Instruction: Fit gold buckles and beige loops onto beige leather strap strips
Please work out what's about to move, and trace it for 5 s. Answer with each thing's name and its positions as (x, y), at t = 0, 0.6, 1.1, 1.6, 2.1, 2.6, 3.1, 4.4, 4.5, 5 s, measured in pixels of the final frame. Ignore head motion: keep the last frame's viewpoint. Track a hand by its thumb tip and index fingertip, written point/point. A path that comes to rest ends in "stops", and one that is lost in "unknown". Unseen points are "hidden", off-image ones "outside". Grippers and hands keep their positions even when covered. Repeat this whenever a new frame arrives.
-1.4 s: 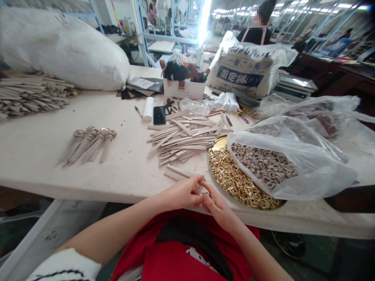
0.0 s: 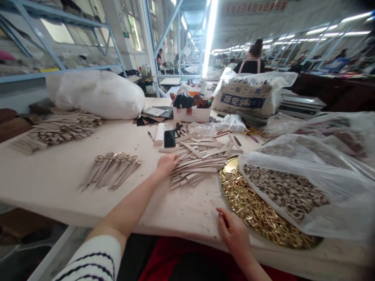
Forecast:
beige leather strap strip: (178, 159) (205, 196) (210, 242) (215, 240) (210, 244) (213, 245) (226, 227) (217, 218) (215, 217) (215, 212)
small beige loop: hidden hidden hidden hidden (278, 195) (244, 216) (242, 218) hidden hidden hidden
gold buckle: hidden hidden hidden hidden hidden hidden hidden hidden (239, 195) (226, 218)
left hand: (178, 160)/(176, 160) (205, 194)/(201, 194) (224, 227)/(230, 231) (227, 233)/(231, 230) (219, 223)/(228, 228) (222, 226)/(235, 231) (224, 230)/(226, 239) (221, 216)/(220, 225) (220, 217)/(219, 225) (227, 213)/(223, 219)
right hand: (220, 216)/(217, 210) (238, 214)/(227, 208) (246, 211)/(242, 208) (277, 193)/(276, 189) (279, 192)/(285, 197) (249, 215)/(243, 209) (247, 217)/(243, 212) (243, 200)/(243, 203) (243, 198)/(243, 201) (224, 224)/(224, 226)

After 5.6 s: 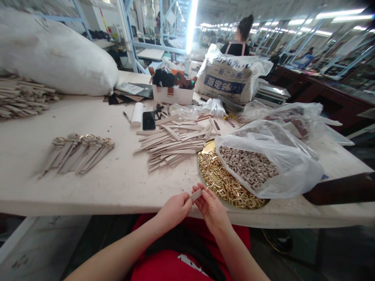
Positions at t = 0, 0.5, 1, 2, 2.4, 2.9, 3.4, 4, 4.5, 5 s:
beige leather strap strip: (194, 196) (192, 196) (194, 204) (197, 200) (196, 202) (197, 203) (201, 198) (203, 197) (205, 185) (200, 193)
gold buckle: (203, 190) (195, 193) (200, 199) (193, 199) (192, 204) (188, 204) (194, 200) hidden hidden hidden
left hand: (194, 200)/(191, 209) (198, 198)/(196, 207) (196, 208)/(194, 215) (197, 204)/(194, 213) (197, 205)/(192, 215) (195, 208)/(186, 216) (197, 202)/(198, 192) (202, 197)/(199, 202) (203, 189)/(201, 194) (197, 194)/(195, 200)
right hand: (202, 190)/(200, 185) (198, 193)/(195, 187) (205, 192)/(201, 190) (197, 203)/(194, 199) (195, 207)/(193, 199) (195, 204)/(196, 207) (198, 199)/(199, 201) (250, 177)/(250, 178) (211, 187)/(212, 184) (209, 188)/(208, 187)

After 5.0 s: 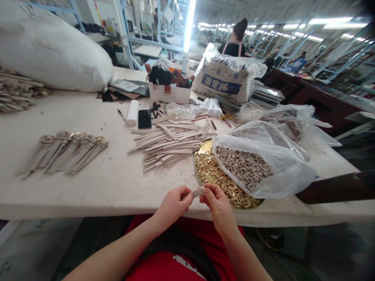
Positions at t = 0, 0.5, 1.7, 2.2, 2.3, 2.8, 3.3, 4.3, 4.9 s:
beige leather strap strip: (196, 194) (194, 197) (185, 210) (186, 216) (186, 217) (190, 218) (186, 232) (184, 192) (175, 175)
gold buckle: hidden (195, 196) (201, 207) (203, 213) (204, 215) (207, 218) (205, 226) (196, 196) (188, 181)
small beige loop: (203, 190) hidden (193, 209) (192, 215) (191, 216) (195, 217) hidden hidden (184, 178)
left hand: (193, 195)/(191, 201) (193, 199)/(192, 206) (192, 213)/(191, 210) (192, 225)/(192, 221) (190, 224)/(190, 222) (195, 224)/(196, 224) (191, 229)/(194, 231) (188, 199)/(188, 201) (179, 176)/(180, 171)
right hand: (206, 189)/(204, 187) (198, 196)/(197, 195) (198, 205)/(200, 209) (198, 211)/(197, 211) (197, 214)/(193, 214) (199, 213)/(198, 213) (195, 219)/(198, 219) (190, 195)/(188, 196) (185, 185)/(188, 179)

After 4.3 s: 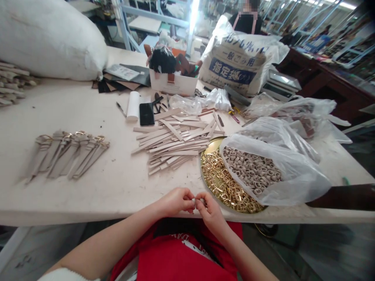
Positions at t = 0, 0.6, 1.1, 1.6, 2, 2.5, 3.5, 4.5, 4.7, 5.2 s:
beige leather strap strip: (193, 203) (182, 181) (171, 201) stops
beige leather strap strip: hidden hidden (186, 153) (168, 172) (168, 176) (198, 183) (193, 196) (196, 192) (195, 191) (194, 186)
gold buckle: (204, 203) (196, 185) stops
small beige loop: hidden hidden hidden hidden (255, 168) (209, 180) (203, 189) hidden hidden hidden
gold buckle: hidden hidden hidden hidden hidden hidden hidden hidden (219, 176) (203, 186)
left hand: (196, 205)/(195, 206) (186, 180)/(186, 173) (184, 159)/(185, 159) (164, 175)/(163, 175) (177, 176)/(177, 175) (193, 185)/(190, 186) (198, 199)/(197, 189) (196, 196)/(196, 200) (195, 195)/(196, 198) (196, 191)/(194, 194)
right hand: (197, 201)/(195, 201) (191, 188)/(195, 181) (234, 189)/(231, 181) (251, 172)/(250, 171) (256, 171)/(251, 166) (213, 177)/(211, 177) (203, 188)/(200, 188) (221, 175)/(222, 174) (221, 177)/(221, 178) (200, 194)/(199, 191)

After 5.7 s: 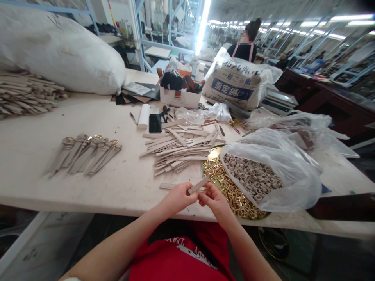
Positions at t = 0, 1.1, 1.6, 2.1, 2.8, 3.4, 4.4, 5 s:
beige leather strap strip: (193, 189) (198, 196) (194, 193) (196, 195) (200, 196) (198, 198) (194, 195) (201, 191)
gold buckle: (202, 190) (195, 195) (192, 196) (193, 198) hidden hidden hidden hidden
small beige loop: hidden hidden hidden hidden hidden hidden (244, 181) (208, 190)
left hand: (197, 195)/(195, 197) (197, 199)/(192, 205) (195, 196)/(191, 202) (193, 199)/(190, 208) (203, 202)/(193, 204) (201, 202)/(198, 195) (199, 198)/(197, 197) (203, 192)/(201, 197)
right hand: (199, 194)/(200, 188) (202, 195)/(199, 197) (194, 197)/(194, 197) (197, 196)/(197, 199) (199, 199)/(201, 202) (203, 204)/(200, 204) (247, 178)/(247, 181) (208, 191)/(211, 195)

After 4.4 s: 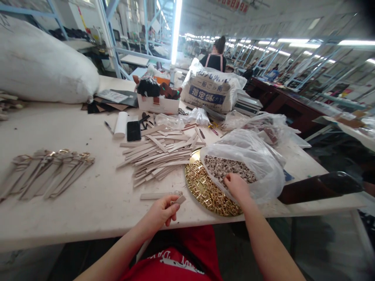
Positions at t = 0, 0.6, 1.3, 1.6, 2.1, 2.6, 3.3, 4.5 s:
beige leather strap strip: (176, 203) (180, 197) (173, 204) (174, 208) (173, 212) (174, 218) (174, 218) (138, 204)
gold buckle: hidden hidden (174, 205) (177, 208) (183, 210) (188, 211) hidden (170, 203)
small beige loop: (225, 180) (189, 195) hidden hidden hidden (179, 216) hidden hidden
left hand: (180, 205)/(180, 203) (184, 198)/(182, 203) (175, 209)/(178, 200) (177, 209)/(175, 201) (177, 218)/(176, 216) (178, 223)/(180, 220) (178, 224)/(181, 208) (158, 221)/(165, 213)
right hand: (227, 178)/(227, 180) (189, 196)/(193, 200) (181, 204)/(181, 204) (183, 204)/(181, 207) (184, 205)/(183, 210) (183, 211)/(184, 210) (182, 215)/(178, 216) (189, 186)/(187, 191)

